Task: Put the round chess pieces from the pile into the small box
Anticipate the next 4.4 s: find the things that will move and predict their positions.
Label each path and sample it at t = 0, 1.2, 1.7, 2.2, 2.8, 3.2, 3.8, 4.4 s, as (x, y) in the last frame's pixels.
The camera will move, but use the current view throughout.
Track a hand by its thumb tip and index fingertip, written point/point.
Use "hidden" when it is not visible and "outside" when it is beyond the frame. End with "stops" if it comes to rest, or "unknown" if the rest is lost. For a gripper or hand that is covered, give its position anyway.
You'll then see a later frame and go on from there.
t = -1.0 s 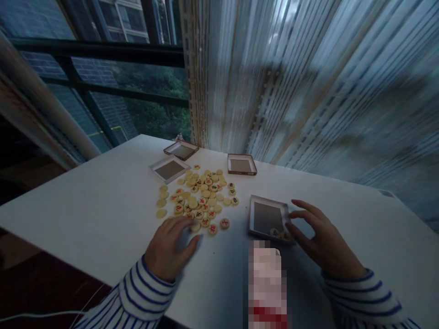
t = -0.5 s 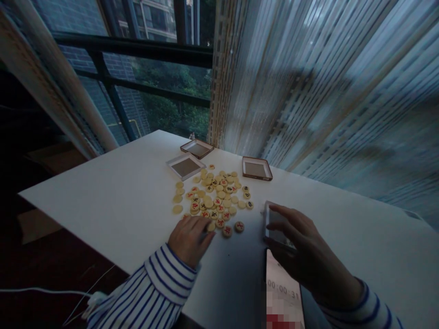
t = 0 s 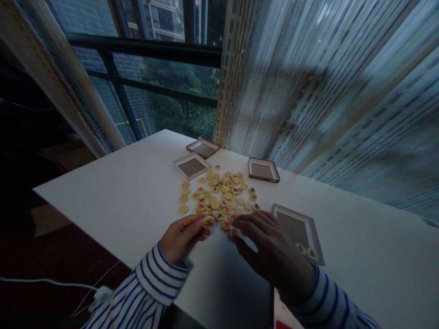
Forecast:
round wooden chess piece with red character: (209, 222) (208, 222) (211, 238) stops
left hand: (207, 221)/(209, 218) (206, 217)/(209, 219) (199, 214)/(201, 215) (213, 191)/(214, 187) (208, 192)/(209, 190) (208, 192)/(209, 191) (210, 194)/(211, 194) (213, 199)/(214, 196)
right hand: (236, 236)/(231, 228) (214, 237)/(212, 229) (219, 232)/(223, 228) (244, 220)/(239, 217) (243, 213)/(235, 204) (246, 218)/(242, 214) (246, 221)/(241, 221) (244, 226)/(238, 223)

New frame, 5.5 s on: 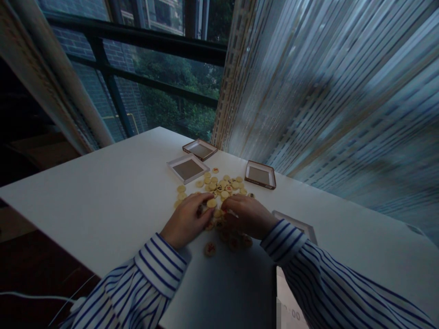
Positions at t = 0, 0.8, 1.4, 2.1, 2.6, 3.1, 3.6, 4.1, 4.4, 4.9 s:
round wooden chess piece with red character: (211, 203) (217, 202) (224, 217) (218, 230) (214, 237) stops
round wooden chess piece with black character: hidden hidden hidden hidden hidden hidden (228, 202) (227, 192) (222, 193) (220, 201)
left hand: (213, 208)/(215, 197) (216, 201)/(219, 197) (224, 208)/(223, 205) (206, 195)/(208, 199) (228, 199)/(230, 192) (229, 201)/(226, 197) (231, 203)/(230, 200) (226, 186)/(222, 201) (222, 185)/(219, 198) (207, 183)/(208, 186)
right hand: (229, 214)/(224, 213) (243, 218)/(240, 221) (225, 224)/(221, 212) (213, 243)/(215, 237) (254, 216)/(250, 213) (257, 216)/(252, 212) (254, 217)/(250, 212) (228, 200)/(225, 189) (223, 199)/(221, 192) (219, 204)/(218, 201)

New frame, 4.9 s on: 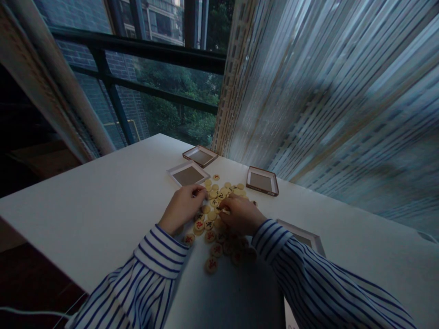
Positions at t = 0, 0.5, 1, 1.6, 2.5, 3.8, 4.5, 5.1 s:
round wooden chess piece with black character: hidden hidden hidden hidden (204, 229) (253, 233) (313, 242) (318, 257)
left hand: (207, 192)/(209, 195) (196, 189)/(198, 189) (185, 180)/(187, 181) (203, 189)/(205, 188) (192, 184)/(199, 191) (249, 229)/(252, 225) (312, 243)/(311, 237) (316, 258)/(314, 250)
right hand: (221, 213)/(219, 210) (207, 227)/(205, 218) (191, 225)/(192, 219) (242, 211)/(240, 213) (200, 235)/(201, 228) (258, 245)/(251, 230) (317, 255)/(315, 238) (319, 266)/(320, 250)

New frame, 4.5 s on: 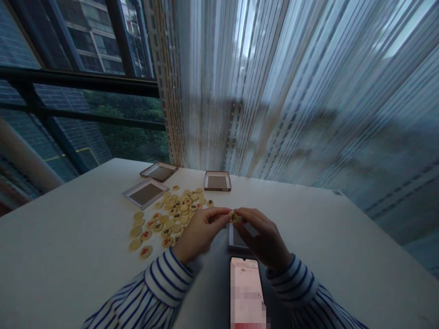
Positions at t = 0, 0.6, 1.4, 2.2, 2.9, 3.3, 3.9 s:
round wooden chess piece with black character: (234, 217) (245, 227) (246, 235) (246, 241) (245, 242) stops
left hand: (232, 218)/(236, 214) (243, 228)/(244, 224) (232, 229)/(235, 228) (240, 242)/(248, 236) stops
right hand: (238, 225)/(232, 213) (246, 234)/(243, 222) (248, 240)/(246, 233) (245, 247)/(243, 238) (250, 245)/(247, 237) (250, 246)/(246, 243) (255, 245)/(250, 244)

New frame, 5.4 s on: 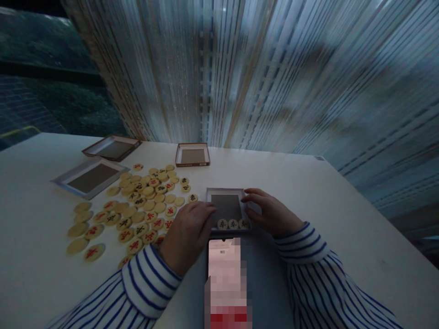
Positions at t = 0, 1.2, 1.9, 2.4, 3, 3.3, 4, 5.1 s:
round wooden chess piece with black character: hidden hidden hidden hidden hidden hidden (112, 221) (94, 219)
left hand: (208, 217)/(217, 210) (202, 214)/(208, 205) (104, 223)/(109, 211) (76, 224)/(89, 215) (80, 227)/(93, 218) (77, 225)/(85, 215) (66, 226)/(79, 216) (48, 232)/(72, 220)
right hand: (248, 209)/(240, 202) (247, 198)/(245, 199) (224, 207)/(222, 207) (192, 219)/(189, 218) (130, 229)/(129, 217) (112, 226)/(113, 214) (105, 227)/(107, 216) (93, 227)/(89, 215)

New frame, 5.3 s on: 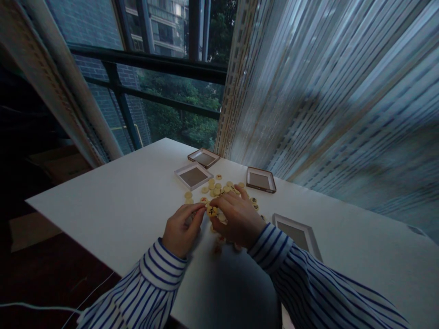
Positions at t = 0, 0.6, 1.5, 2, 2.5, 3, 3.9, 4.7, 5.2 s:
round wooden chess piece with black character: (213, 210) (242, 230) (305, 244) (309, 240) (287, 242) (283, 246) (282, 247) (281, 248) hidden
left hand: (203, 211)/(206, 206) (236, 227)/(237, 222) (311, 247)/(301, 237) (311, 241)/(309, 236) (285, 224)/(284, 225) (284, 223)/(285, 226) (284, 223)/(283, 225) (283, 227)/(284, 227) (283, 231)/(283, 227)
right hand: (212, 217)/(209, 206) (243, 240)/(245, 226) (302, 252)/(304, 239) (306, 246)/(306, 235) (288, 248)/(286, 240) (283, 250)/(282, 245) (282, 250)/(282, 249) (285, 249)/(280, 249) (284, 248)/(277, 246)

